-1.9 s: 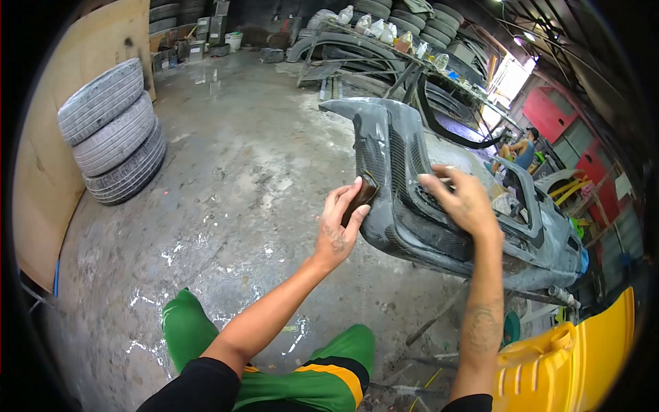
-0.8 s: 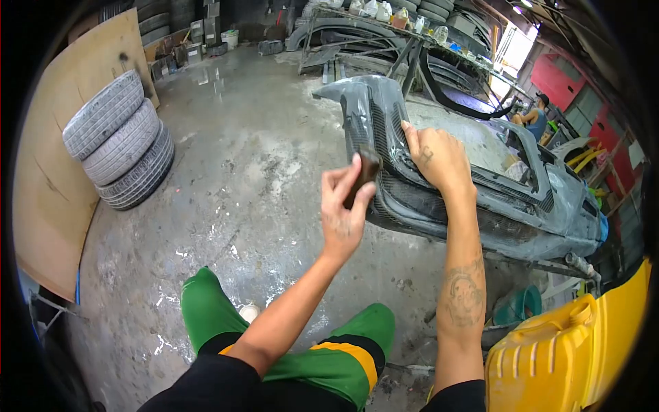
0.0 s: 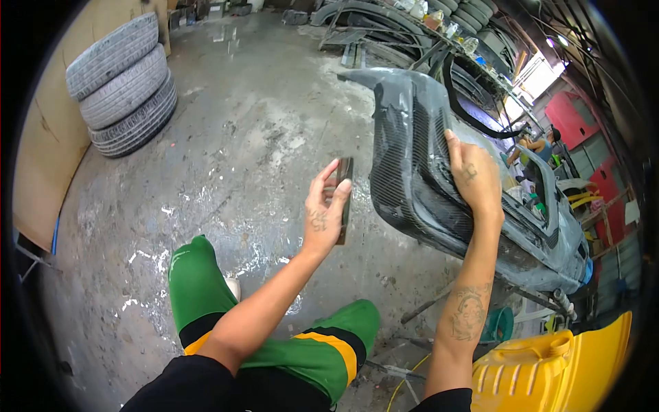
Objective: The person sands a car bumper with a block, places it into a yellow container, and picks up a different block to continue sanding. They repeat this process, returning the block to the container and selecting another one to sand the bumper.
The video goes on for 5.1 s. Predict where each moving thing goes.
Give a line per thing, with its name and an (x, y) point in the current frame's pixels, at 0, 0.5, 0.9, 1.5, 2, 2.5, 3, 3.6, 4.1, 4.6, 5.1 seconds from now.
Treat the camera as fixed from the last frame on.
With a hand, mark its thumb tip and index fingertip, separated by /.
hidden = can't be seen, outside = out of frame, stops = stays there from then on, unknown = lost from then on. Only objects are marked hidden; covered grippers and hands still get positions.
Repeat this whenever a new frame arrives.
brown sanding block wrapped in sandpaper: (343, 198) (390, 215) (393, 175) (387, 175) (383, 166) (380, 149) (382, 147) (386, 144) (389, 168) (388, 173) (388, 121)
left hand: (349, 181)/(336, 161) (397, 226)/(392, 192) (398, 185)/(394, 151) (388, 180)/(393, 153) (388, 175)/(390, 146) (384, 158)/(382, 132) (386, 151)/(382, 129) (393, 144)/(392, 126) (391, 166)/(390, 148) (395, 175)/(394, 157) (394, 123)/(395, 106)
right hand: (449, 133)/(457, 163) (449, 133)/(457, 162) (446, 141)/(454, 170) (444, 144)/(451, 171) (447, 141)/(454, 168) (446, 141)/(453, 170) (424, 172)/(458, 165) (426, 178)/(462, 147) (425, 182)/(458, 149) stops

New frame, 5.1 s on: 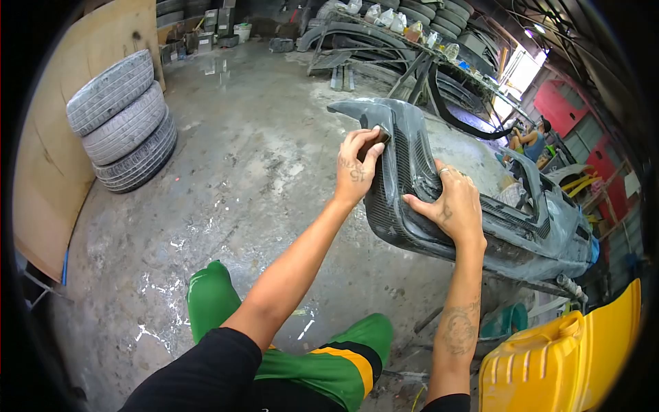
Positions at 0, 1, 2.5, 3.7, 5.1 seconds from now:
brown sanding block wrapped in sandpaper: (373, 143) (376, 144) (369, 168) (366, 157) (353, 265)
yellow plastic container with lid: (549, 360) (549, 360) (549, 360) (549, 360) (538, 391)
left hand: (378, 144)/(378, 128) (381, 152)/(382, 136) (373, 169)/(370, 156) (372, 157)/(368, 144) (351, 269)/(356, 265)
right hand: (411, 195)/(438, 160) (411, 196)/(440, 159) (410, 195)/(439, 159) (409, 193)/(437, 155) (539, 397)/(536, 398)

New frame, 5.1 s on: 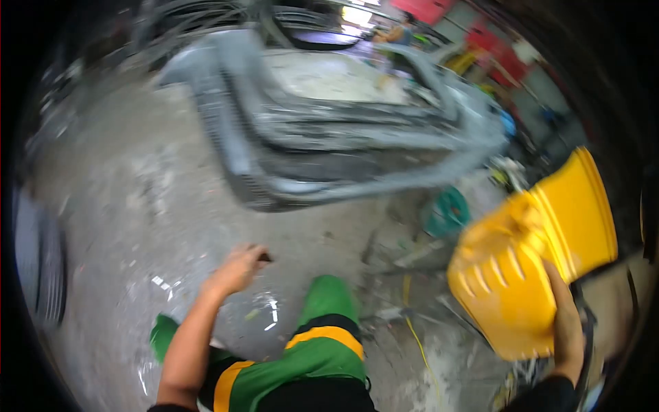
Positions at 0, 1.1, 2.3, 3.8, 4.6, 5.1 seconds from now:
brown sanding block wrapped in sandpaper: (262, 257) (569, 246) (572, 207) (579, 199) (495, 287) (593, 210)
yellow plastic container with lid: (520, 273) (504, 294) (541, 277) (519, 290) (530, 282) (507, 289)
left hand: (263, 263)/(265, 255) (574, 249)/(559, 236) (574, 207)/(565, 199) (580, 191)/(564, 180) (512, 280)/(503, 269) (601, 210)/(581, 201)
right hand: (525, 281)/(522, 280) (500, 275)/(495, 276) (561, 307)/(554, 310) (562, 293)/(552, 299) (577, 280)/(574, 279) (496, 277)/(483, 284)

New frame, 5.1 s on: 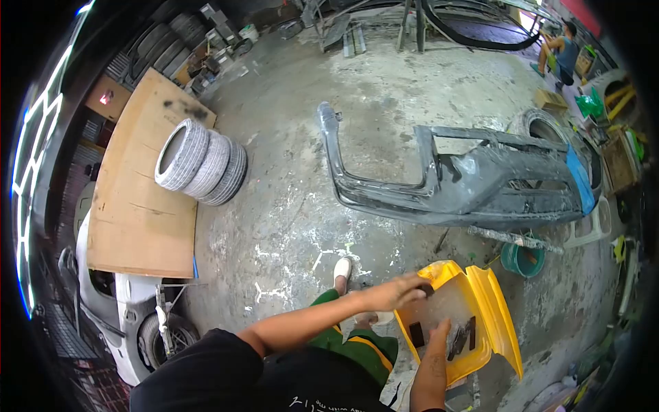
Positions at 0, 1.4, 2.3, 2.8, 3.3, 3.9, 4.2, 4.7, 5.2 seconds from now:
brown sanding block wrapped in sandpaper: (423, 289) (321, 173) (318, 167) (321, 182) (320, 169) (319, 170) (318, 169) (322, 177) (319, 170)
left hand: (423, 294)/(430, 281) (323, 173)/(317, 168) (318, 162)/(315, 160) (317, 178)/(318, 179) (322, 172)/(316, 167) (319, 169)/(315, 166) (320, 170)/(315, 166) (323, 176)/(319, 174) (319, 167)/(317, 168)
right hand: (446, 306)/(439, 303) (327, 158)/(338, 160) (332, 144)/(348, 152) (334, 148)/(351, 159) (325, 153)/(342, 155) stops

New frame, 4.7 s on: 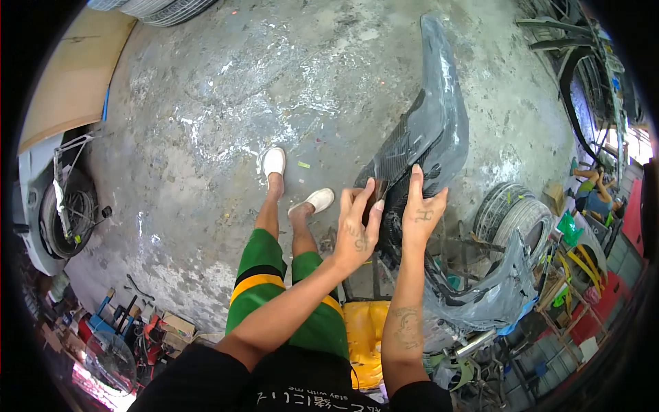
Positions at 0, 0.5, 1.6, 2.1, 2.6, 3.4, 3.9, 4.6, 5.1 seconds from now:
brown sanding block wrapped in sandpaper: (375, 198) (373, 155) (330, 168) (380, 138) (380, 169) (405, 119) (388, 147) (339, 142) (281, 141)
left hand: (378, 200)/(372, 178) (378, 156)/(369, 142) (333, 176)/(327, 152) (380, 145)/(380, 121) (378, 180)/(380, 152) (406, 131)/(405, 106) (390, 157)/(388, 133) (332, 124)/(342, 120) (268, 121)/(280, 126)
right hand: (418, 164)/(430, 175) (417, 168)/(429, 175) (423, 168)/(434, 171) (422, 172)/(434, 171) (423, 172)/(435, 170) (422, 171)/(434, 169) (420, 177)/(428, 176) (450, 147)/(450, 136) (291, 139)/(302, 141)

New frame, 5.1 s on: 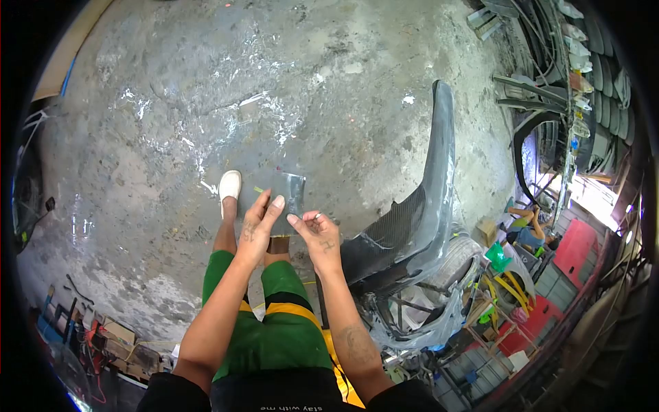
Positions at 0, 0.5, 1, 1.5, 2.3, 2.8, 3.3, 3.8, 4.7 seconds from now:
brown sanding block wrapped in sandpaper: (280, 214) (255, 196) (251, 196) (260, 199) (406, 204) (411, 204) (417, 164) (410, 200) (360, 187)
left hand: (273, 196)/(274, 189) (254, 185)/(252, 165) (254, 189)/(246, 157) (270, 200)/(263, 166) (407, 213)/(399, 180) (416, 209)/(407, 178) (419, 174)/(409, 147) (417, 202)/(407, 172) (371, 177)/(361, 156)
right hand: (293, 216)/(301, 217) (276, 209)/(284, 208) (271, 195)/(273, 196) (274, 187)/(272, 189) (456, 173)/(437, 175) (442, 178)/(436, 182) (443, 181)/(436, 189) stops

